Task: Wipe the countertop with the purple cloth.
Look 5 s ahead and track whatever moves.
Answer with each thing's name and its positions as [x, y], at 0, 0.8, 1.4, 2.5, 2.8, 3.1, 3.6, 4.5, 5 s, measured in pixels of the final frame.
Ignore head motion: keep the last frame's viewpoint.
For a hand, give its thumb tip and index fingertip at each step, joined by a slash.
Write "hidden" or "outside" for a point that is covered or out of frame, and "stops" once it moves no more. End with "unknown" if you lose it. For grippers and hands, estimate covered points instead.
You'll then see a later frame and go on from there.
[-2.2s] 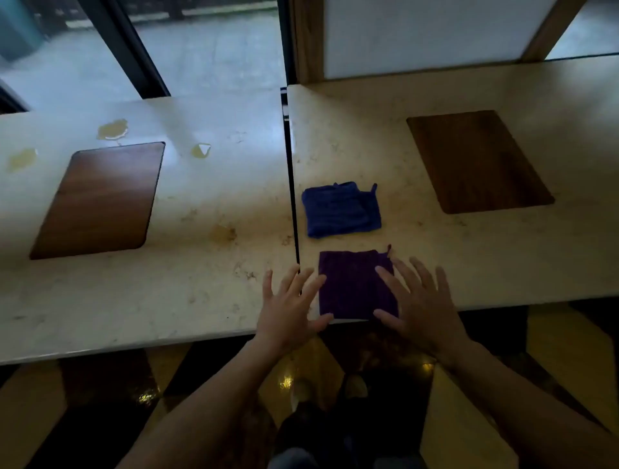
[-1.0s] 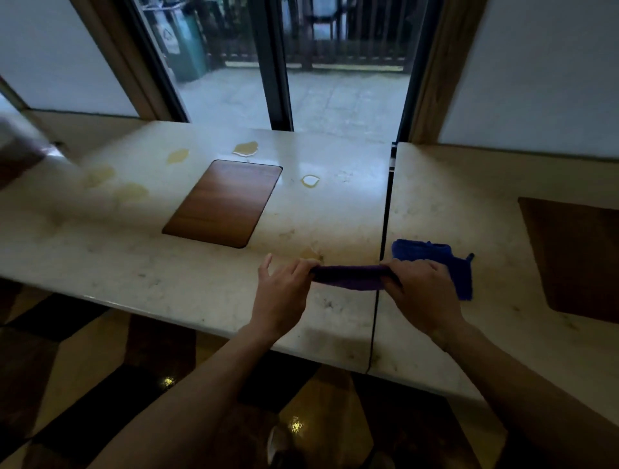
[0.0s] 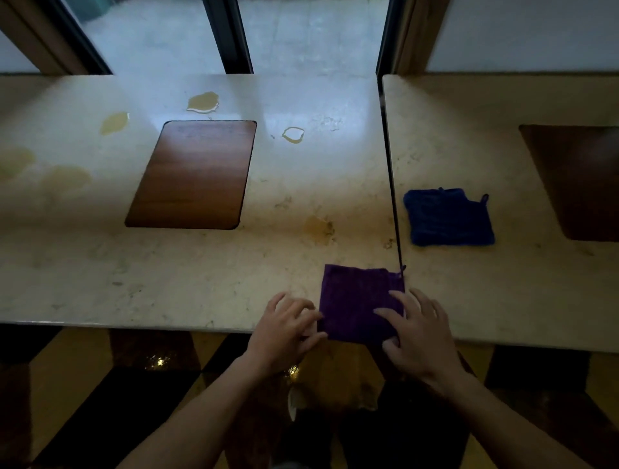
purple cloth: [362, 304] [338, 260] [349, 158] [309, 182] [303, 283] [274, 235] [307, 85] [207, 299] [225, 180]
left hand: [323, 331]/[319, 316] [235, 192]/[224, 176] [236, 197]/[225, 180] [236, 193]/[226, 177] [233, 191]/[226, 176] [210, 168]/[208, 153] [206, 167]/[206, 151] [155, 179]/[155, 162] [148, 177]/[149, 160]
right hand: [388, 342]/[381, 312] [305, 266]/[315, 234] [322, 156]/[330, 138] [285, 193]/[286, 174] [276, 277]/[293, 251] [248, 221]/[264, 199] [283, 79]/[293, 71] [179, 296]/[197, 269] [202, 169]/[216, 152]

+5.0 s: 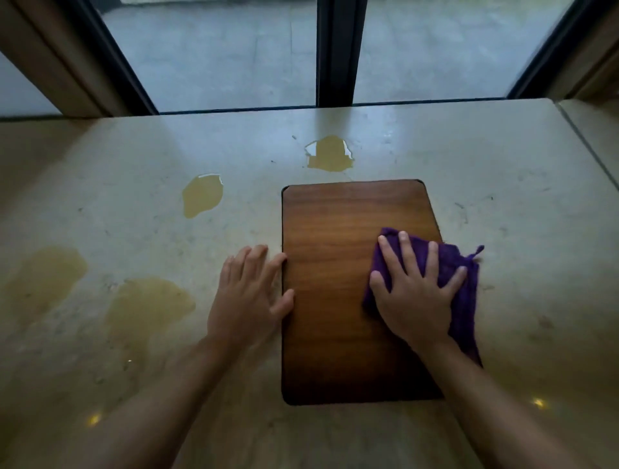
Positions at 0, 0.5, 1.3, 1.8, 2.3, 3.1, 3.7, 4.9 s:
purple cloth: [424, 292] [381, 123] outside [339, 324] [306, 128] [260, 426] outside [178, 277]
left hand: [289, 293]/[278, 259] [290, 306]/[281, 266] [268, 322]/[259, 290] [256, 314]/[253, 292] [253, 298]/[257, 292] [115, 358]/[120, 333] [53, 360]/[52, 327] [57, 359]/[58, 324]
right hand: [377, 273]/[388, 240] [349, 116]/[348, 101] outside/[352, 452] [294, 309]/[312, 268] [269, 124]/[281, 106] [216, 440]/[225, 378] [169, 434]/[197, 381] [145, 294]/[141, 262]

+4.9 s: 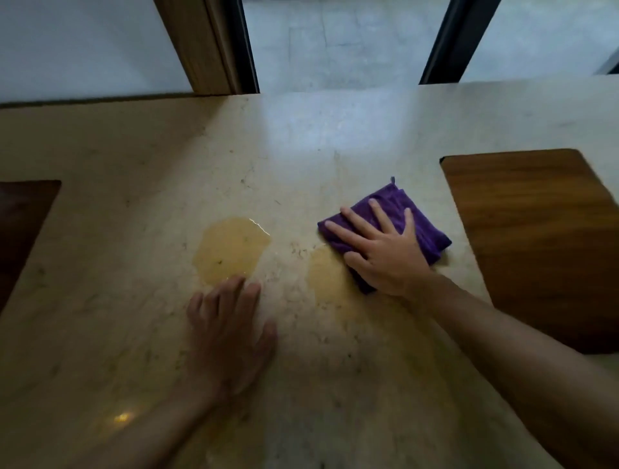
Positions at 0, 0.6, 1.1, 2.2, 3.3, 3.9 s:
purple cloth: [383, 237] outside [370, 193] [332, 340] [296, 229] [290, 120]
left hand: [269, 320]/[255, 288] [269, 321]/[253, 292] [271, 321]/[256, 290] [252, 321]/[249, 292] [132, 323]/[134, 292] [142, 316]/[142, 298]
right hand: [349, 255]/[335, 225] outside/[385, 446] [332, 176]/[349, 154] [298, 368]/[276, 332] [255, 204]/[274, 175] [257, 106]/[275, 96]

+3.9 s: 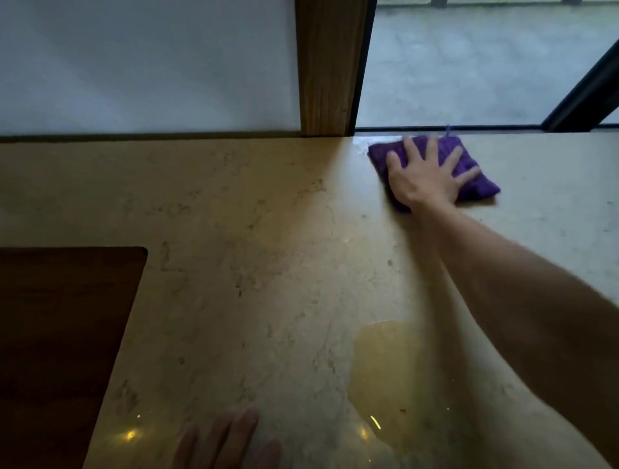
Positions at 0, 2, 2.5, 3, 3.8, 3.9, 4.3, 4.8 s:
purple cloth: [430, 172] outside hidden hidden outside outside outside [258, 296]
left hand: outside/[268, 441] outside unknown
right hand: [391, 153]/[406, 139] outside unknown

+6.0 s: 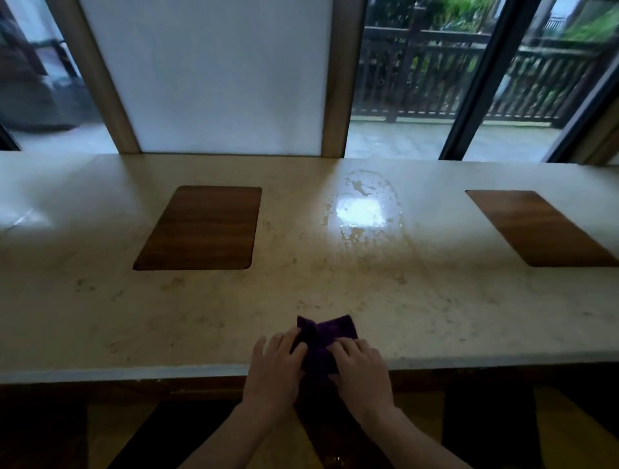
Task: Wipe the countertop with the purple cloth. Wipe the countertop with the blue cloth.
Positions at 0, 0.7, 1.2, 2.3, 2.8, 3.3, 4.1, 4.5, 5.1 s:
purple cloth: [325, 342] [606, 403] outside outside outside outside stops
left hand: [302, 377]/[304, 353] [607, 407]/[617, 386] outside outside outside outside outside outside outside
right hand: [328, 370]/[326, 345] outside outside outside outside outside outside outside outside

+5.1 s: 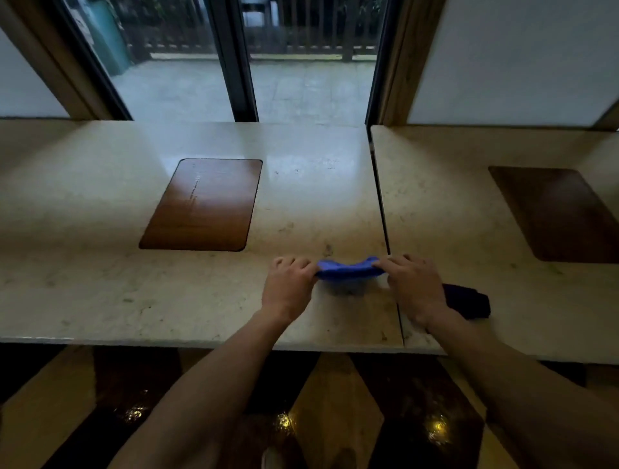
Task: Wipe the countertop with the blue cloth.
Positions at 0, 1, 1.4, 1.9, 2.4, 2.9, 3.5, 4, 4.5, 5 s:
blue cloth: [348, 270] [354, 293] [353, 222] [349, 137] [317, 155] [319, 288] [295, 225] [303, 136] [265, 189] [209, 322]
left hand: [317, 281]/[320, 275] [239, 234]/[234, 221] [238, 203]/[231, 192] [239, 203]/[231, 199] [237, 206]/[232, 193] [230, 203]/[230, 193] [196, 193]/[202, 179] [197, 201]/[203, 185] [195, 195]/[202, 180] [123, 226]/[138, 212]
right hand: [388, 280]/[374, 268] [313, 279]/[339, 256] [318, 208]/[336, 192] [321, 127]/[335, 121] [289, 152]/[295, 141] [285, 278]/[305, 259] [263, 210]/[281, 197] [273, 127]/[283, 120] [235, 184]/[240, 172] [179, 305]/[203, 291]

